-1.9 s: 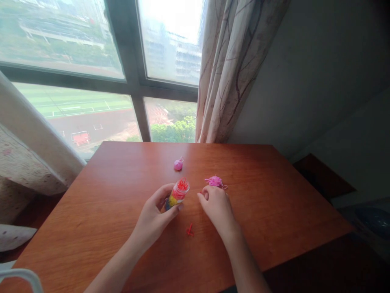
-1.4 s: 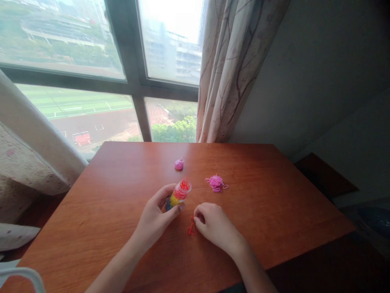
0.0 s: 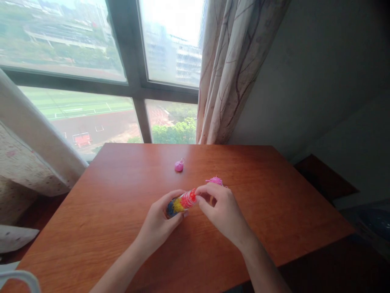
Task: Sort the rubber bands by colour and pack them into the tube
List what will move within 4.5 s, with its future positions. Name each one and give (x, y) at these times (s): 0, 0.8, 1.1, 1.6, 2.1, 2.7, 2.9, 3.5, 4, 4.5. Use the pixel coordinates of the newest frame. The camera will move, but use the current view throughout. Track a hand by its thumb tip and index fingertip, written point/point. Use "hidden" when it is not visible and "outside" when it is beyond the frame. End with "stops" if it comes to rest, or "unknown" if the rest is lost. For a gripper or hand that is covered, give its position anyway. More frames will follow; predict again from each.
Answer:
clear plastic tube of coloured rubber bands: (181, 203) (185, 212) (184, 209) (184, 209) (182, 205) (183, 204) (183, 204) (183, 207) (185, 207) (188, 210)
bunch of pink rubber bands: (215, 181) (215, 181) (215, 181) (215, 181) (215, 181) (215, 181) (215, 182) (226, 180) (236, 179) (234, 181)
left hand: (187, 211)/(188, 196) (185, 219)/(192, 204) (184, 216)/(190, 201) (185, 216)/(190, 201) (185, 211)/(186, 196) (185, 210)/(186, 196) (185, 211)/(186, 197) (186, 213)/(187, 198) (186, 215)/(188, 199) (189, 218)/(193, 202)
right hand: (198, 197)/(193, 199) (205, 233)/(198, 229) (208, 230)/(195, 227) (206, 231)/(191, 225) (232, 184)/(228, 181) (203, 188)/(209, 171) (206, 183)/(207, 179) (211, 180)/(214, 186) (237, 165)/(237, 178) (234, 164)/(232, 179)

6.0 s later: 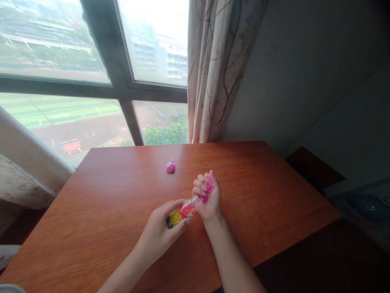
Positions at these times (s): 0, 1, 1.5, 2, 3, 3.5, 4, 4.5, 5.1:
clear plastic tube of coloured rubber bands: (183, 212) (183, 212) (183, 212) (182, 213) (181, 208) (188, 198) stops
bunch of pink rubber bands: (208, 188) (208, 190) (207, 192) (207, 192) (198, 195) (205, 192) (206, 190) (204, 189) (202, 189)
left hand: (188, 216)/(189, 205) (187, 217)/(188, 206) (187, 217)/(188, 205) (187, 217)/(189, 206) (187, 211)/(186, 199) (195, 203)/(197, 193) stops
right hand: (211, 170)/(210, 184) (211, 173)/(210, 184) (208, 173)/(207, 177) (210, 171)/(209, 186) (197, 183)/(197, 180) (202, 183)/(208, 180) (204, 181)/(206, 181) (209, 168)/(204, 174) (210, 170)/(203, 179)

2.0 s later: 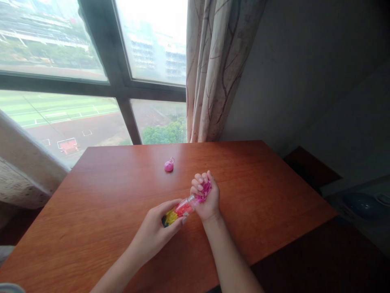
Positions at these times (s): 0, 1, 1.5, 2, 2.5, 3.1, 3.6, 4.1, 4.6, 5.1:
clear plastic tube of coloured rubber bands: (180, 212) (179, 207) (186, 197) stops
bunch of pink rubber bands: (205, 190) (195, 193) (202, 191) (204, 189) (202, 188) (199, 189) (199, 189) (197, 192) (200, 190) (200, 188)
left hand: (184, 216)/(187, 205) (185, 210)/(184, 198) (193, 201)/(195, 192) (193, 203)/(194, 192) (194, 204)/(196, 194) (192, 202)/(194, 194) (192, 201)/(193, 192) stops
right hand: (208, 170)/(207, 184) (195, 182)/(195, 178) (200, 182)/(206, 179) (202, 180)/(204, 179) (207, 167)/(202, 173) (208, 169)/(201, 178) (200, 182)/(201, 175) (195, 183)/(200, 179) (203, 182)/(203, 184) (202, 178)/(202, 175)

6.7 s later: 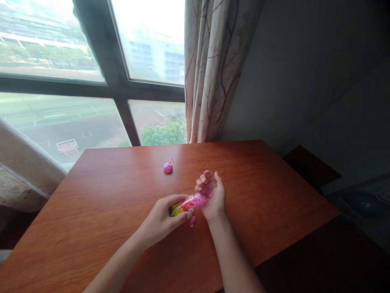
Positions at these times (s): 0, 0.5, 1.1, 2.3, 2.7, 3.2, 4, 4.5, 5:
clear plastic tube of coloured rubber bands: (186, 205) (185, 205) (185, 207) (183, 203) (183, 201) (183, 201) (184, 202) (180, 198) (176, 195)
bunch of pink rubber bands: (201, 199) (199, 197) (200, 201) (195, 198) (195, 194) (195, 195) (195, 195) (190, 190) (186, 187)
left hand: (191, 213)/(192, 201) (192, 211)/(193, 199) (191, 215)/(194, 202) (191, 209)/(191, 198) (190, 206)/(190, 194) (190, 206)/(191, 195) (189, 209)/(191, 197) (186, 204)/(187, 189) (181, 201)/(182, 187)
right hand: (213, 172)/(208, 175) (207, 177)/(201, 170) (208, 172)/(194, 174) (194, 190)/(197, 178) (199, 185)/(197, 182) (206, 175)/(201, 174) (223, 169)/(219, 173) (212, 177)/(211, 168) (217, 194)/(215, 194)

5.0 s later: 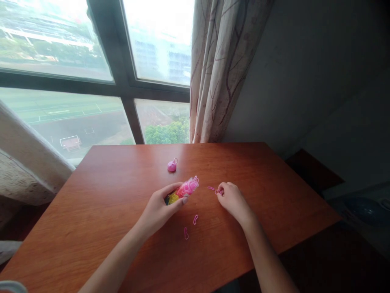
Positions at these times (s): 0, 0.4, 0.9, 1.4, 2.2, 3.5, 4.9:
clear plastic tube of coloured rubber bands: (181, 193) (180, 192) (181, 193) (181, 192) (181, 191) (185, 196) (187, 201)
bunch of pink rubber bands: (191, 186) (190, 185) (190, 185) (191, 185) (191, 185) (195, 191) (197, 197)
single pink rubber band: (196, 220) (196, 220) (196, 220) (188, 225) (197, 216) hidden hidden
single pink rubber band: (186, 234) (186, 234) (186, 234) (186, 234) (197, 216) hidden hidden
left hand: (186, 199)/(186, 185) (186, 199)/(186, 185) (186, 199)/(187, 185) (186, 200)/(187, 185) (186, 198)/(186, 186) (189, 204)/(190, 191) (190, 206)/(194, 192)
right hand: (220, 194)/(218, 194) (214, 200)/(211, 202) (199, 219)/(192, 216) (194, 224)/(190, 226) (199, 218)/(197, 221) (205, 186)/(204, 188) (203, 192)/(207, 188)

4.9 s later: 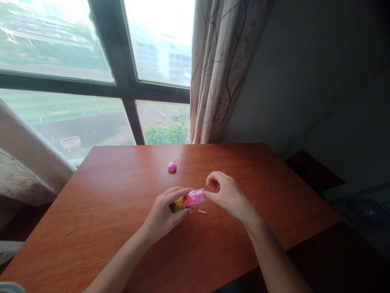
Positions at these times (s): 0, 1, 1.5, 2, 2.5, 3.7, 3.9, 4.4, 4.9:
clear plastic tube of coloured rubber bands: (187, 201) (184, 195) (185, 196) (185, 200) (185, 196) (179, 187) (180, 190) (183, 192) (194, 205)
pink tube cap: (172, 167) (172, 167) (172, 167) (172, 167) (172, 167) (183, 166) (199, 171) (208, 172) (213, 176)
bunch of pink rubber bands: (197, 197) (192, 190) (194, 192) (195, 195) (194, 191) (184, 181) (186, 183) (189, 186) (202, 200)
left hand: (191, 207)/(195, 193) (188, 201)/(186, 187) (188, 204)/(189, 189) (188, 206)/(192, 192) (188, 204)/(189, 188) (184, 194)/(184, 180) (186, 196)/(186, 182) (188, 198)/(187, 185) (197, 213)/(200, 199)
right hand: (204, 193)/(207, 188) (204, 210)/(204, 209) (203, 188)/(204, 189) (205, 196)/(198, 200) (208, 190)/(200, 191) (179, 166)/(181, 164) (203, 165)/(195, 170) (213, 167)/(205, 170) (219, 177)/(215, 170)

